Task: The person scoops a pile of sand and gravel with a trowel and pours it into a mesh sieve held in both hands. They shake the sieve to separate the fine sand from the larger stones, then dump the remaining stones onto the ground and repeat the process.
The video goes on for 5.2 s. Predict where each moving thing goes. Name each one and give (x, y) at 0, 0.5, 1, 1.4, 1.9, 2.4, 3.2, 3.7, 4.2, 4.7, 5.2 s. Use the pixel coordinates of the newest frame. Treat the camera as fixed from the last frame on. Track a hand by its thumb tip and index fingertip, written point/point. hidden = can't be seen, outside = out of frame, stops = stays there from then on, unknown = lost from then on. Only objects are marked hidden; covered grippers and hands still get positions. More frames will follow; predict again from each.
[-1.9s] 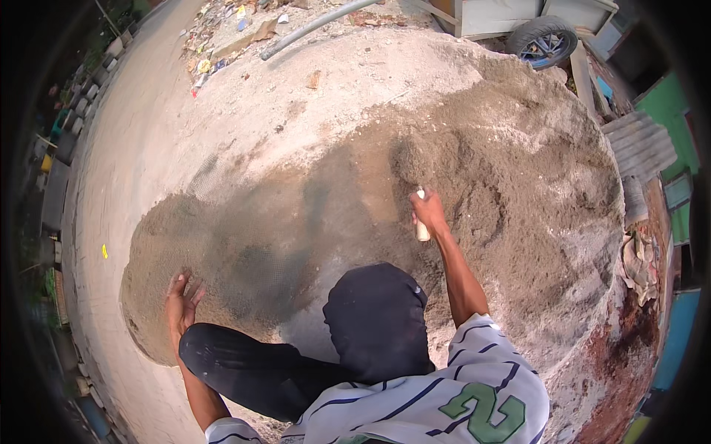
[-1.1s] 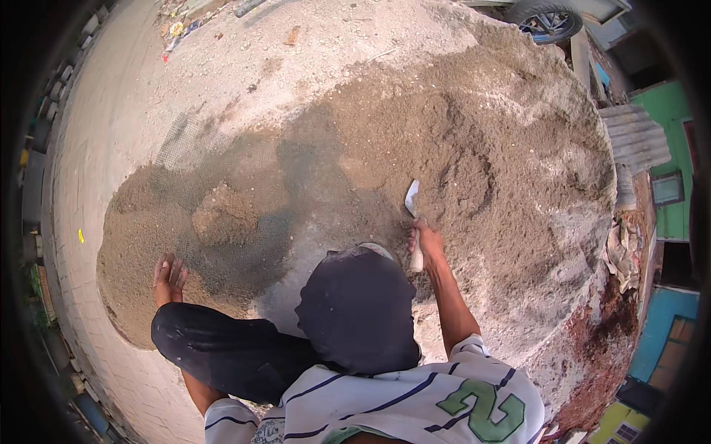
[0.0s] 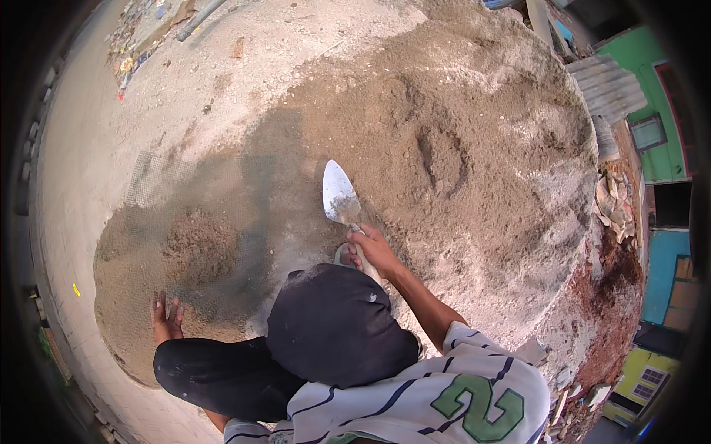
metal trowel with pale handle: (347, 213) (424, 240) (315, 222) (322, 196) (410, 205) (238, 205) (406, 171) (295, 198) (323, 216) (356, 157) (248, 173)
right hand: (350, 237)/(352, 239) (426, 225)/(426, 230) (317, 236)/(327, 231) (334, 223)/(336, 227) (409, 196)/(408, 200) (274, 241)/(279, 226) (411, 155)/(408, 160) (304, 206)/(311, 200) (336, 234)/(338, 236) (356, 155)/(357, 158) (277, 185)/(284, 183)

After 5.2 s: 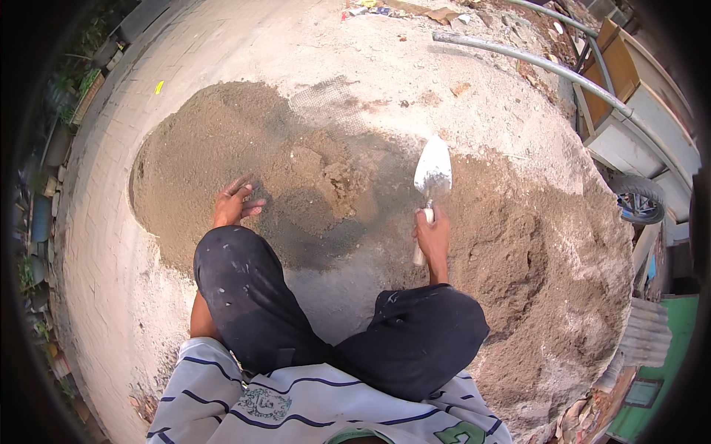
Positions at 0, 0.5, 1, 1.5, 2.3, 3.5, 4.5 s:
metal trowel with pale handle: (431, 191) (450, 212) (439, 206) stops
green wire mesh sieve: (322, 178) (314, 179) (315, 166) (230, 109) (180, 132) (142, 132) (140, 130)
left hand: (248, 188)/(248, 177) (247, 178)/(249, 172) (230, 157)/(235, 153) (138, 129)/(144, 125) (109, 167)/(114, 163) (91, 191)/(93, 187) (89, 186)/(92, 181)
right hand: (419, 212)/(421, 214) (422, 198)/(427, 201) (433, 130)/(430, 130) (414, 45)/(409, 45) (305, 16)/(308, 18) (226, 25)/(230, 26) (240, 8)/(243, 12)

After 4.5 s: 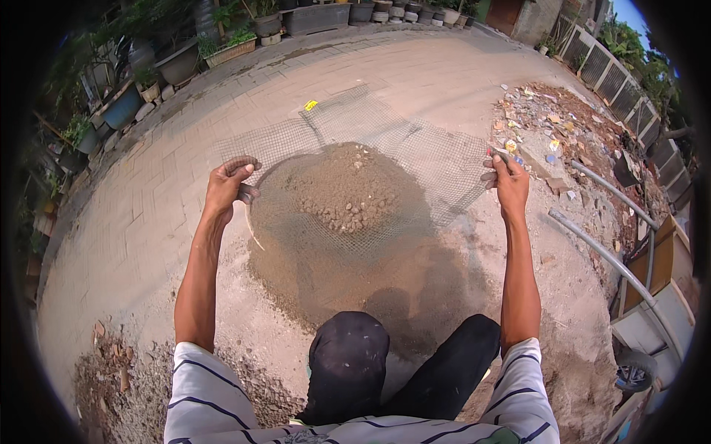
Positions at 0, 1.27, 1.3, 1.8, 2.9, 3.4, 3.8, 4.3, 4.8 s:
green wire mesh sieve: (353, 178) (345, 195) (336, 198) (333, 205) (307, 215) (304, 210) (307, 197) (285, 210) (243, 255)
left hand: (243, 166)/(245, 162) (241, 179)/(241, 174) (229, 183)/(230, 178) (229, 194)/(231, 189) (213, 203)/(214, 198) (208, 205)/(210, 198) (203, 206)/(204, 201) (188, 222)/(188, 218) (163, 264)/(165, 258)
right hand: (488, 156)/(481, 154) (471, 180)/(465, 178) (460, 179)/(454, 177) (451, 182)/(445, 181) (426, 167)/(423, 166) (420, 162)/(416, 160) (436, 168)/(432, 166) (416, 169)/(413, 166) (344, 177)/(345, 171)

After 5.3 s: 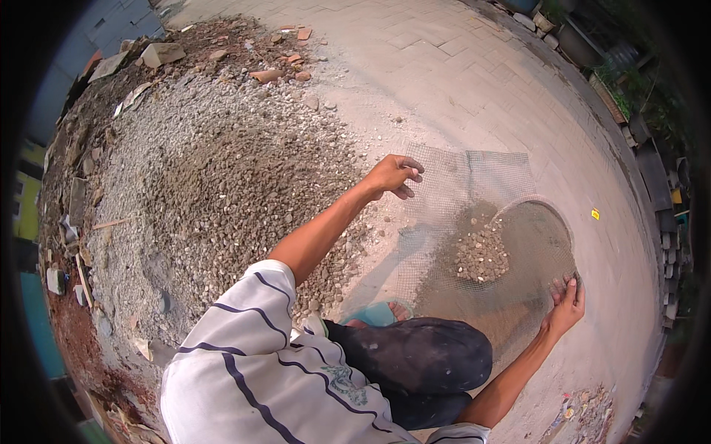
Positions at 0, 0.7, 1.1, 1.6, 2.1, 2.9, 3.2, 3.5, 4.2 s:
metal trowel with pale handle: outside outside outside outside outside outside outside (517, 432) (495, 398)
green wire mesh sieve: (480, 239) (130, 77) (110, 117) (430, 41) (574, 347) (555, 394) (572, 366) (586, 304) (548, 200)
left hand: (416, 170)/(420, 170) (112, 133)/(109, 130) (96, 171)/(94, 169) (232, 36)/(239, 25) (603, 259)/(603, 253) (575, 339)/(572, 332) (579, 299)/(576, 293) (570, 236)/(567, 224) (489, 161)/(483, 147)
right hand: (574, 279)/(574, 273) (222, 115)/(192, 120) (221, 155)/(200, 149) (603, 137)/(619, 110) outside (378, 437)/(374, 438) (440, 443)/(435, 443) (473, 430)/(476, 432) (458, 363)/(451, 361)

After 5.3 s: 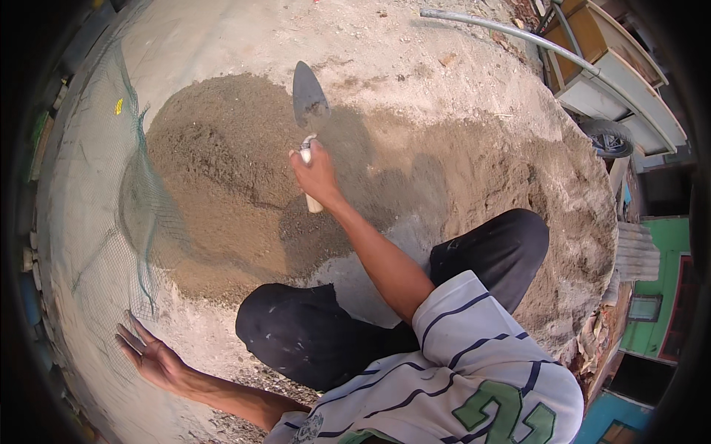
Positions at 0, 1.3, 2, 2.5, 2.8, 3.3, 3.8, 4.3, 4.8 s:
metal trowel with pale handle: (310, 120) (351, 142) (337, 199) (385, 142) (493, 164) (508, 239) (526, 237) (515, 209) (504, 205)
green wire mesh sieve: (111, 200) (149, 126) (170, 131) (156, 130) (230, 89) (352, 117) (354, 157) (357, 160) (350, 160)
left hand: (124, 343)/(116, 329) (121, 304)/(114, 284) (124, 276)/(120, 255) (114, 304)/(105, 284) (127, 238)/(125, 221) (246, 84)/(241, 86) (267, 139)/(257, 138) (283, 185)/(271, 178) (273, 188)/(261, 180)
right hand: (299, 156)/(310, 160) (330, 162)/(338, 168) (316, 218)/(319, 227) (364, 158)/(375, 165) (468, 178)/(466, 181) (490, 246)/(487, 249) (521, 232)/(516, 235) (489, 211)/(488, 221) (474, 223)/(470, 226)

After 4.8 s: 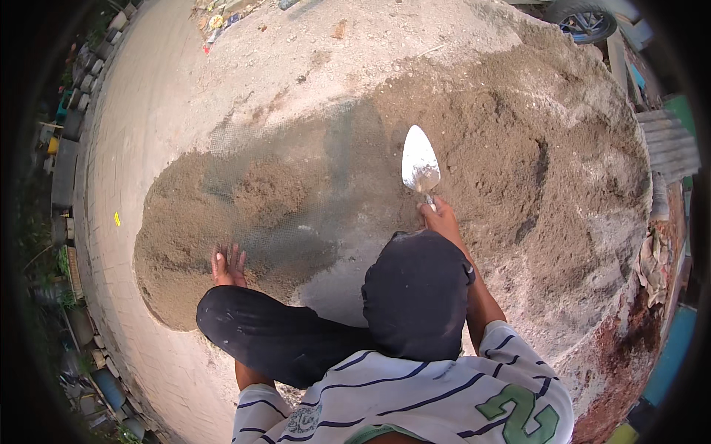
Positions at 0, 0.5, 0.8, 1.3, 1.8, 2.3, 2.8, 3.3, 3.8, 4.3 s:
metal trowel with pale handle: (423, 179) (487, 253) (487, 235) (407, 198) (412, 212) (467, 193) (351, 156) (452, 128) (436, 134) (446, 157)
left hand: (216, 257)/(215, 249) (221, 254)/(219, 246) (226, 257)/(221, 247) (230, 259)/(223, 250) (232, 261)/(226, 253) (235, 257)/(228, 250) (235, 256)/(228, 247) (235, 258)/(228, 251) (238, 259)/(229, 250) (233, 264)/(229, 256)
right hand: (417, 206)/(417, 209) (485, 245)/(483, 248) (487, 228)/(485, 232) (404, 214)/(412, 214) (421, 226)/(420, 232) (461, 189)/(460, 193) (367, 193)/(373, 192) (448, 121)/(447, 127) (425, 139)/(427, 143) (449, 162)/(447, 167)

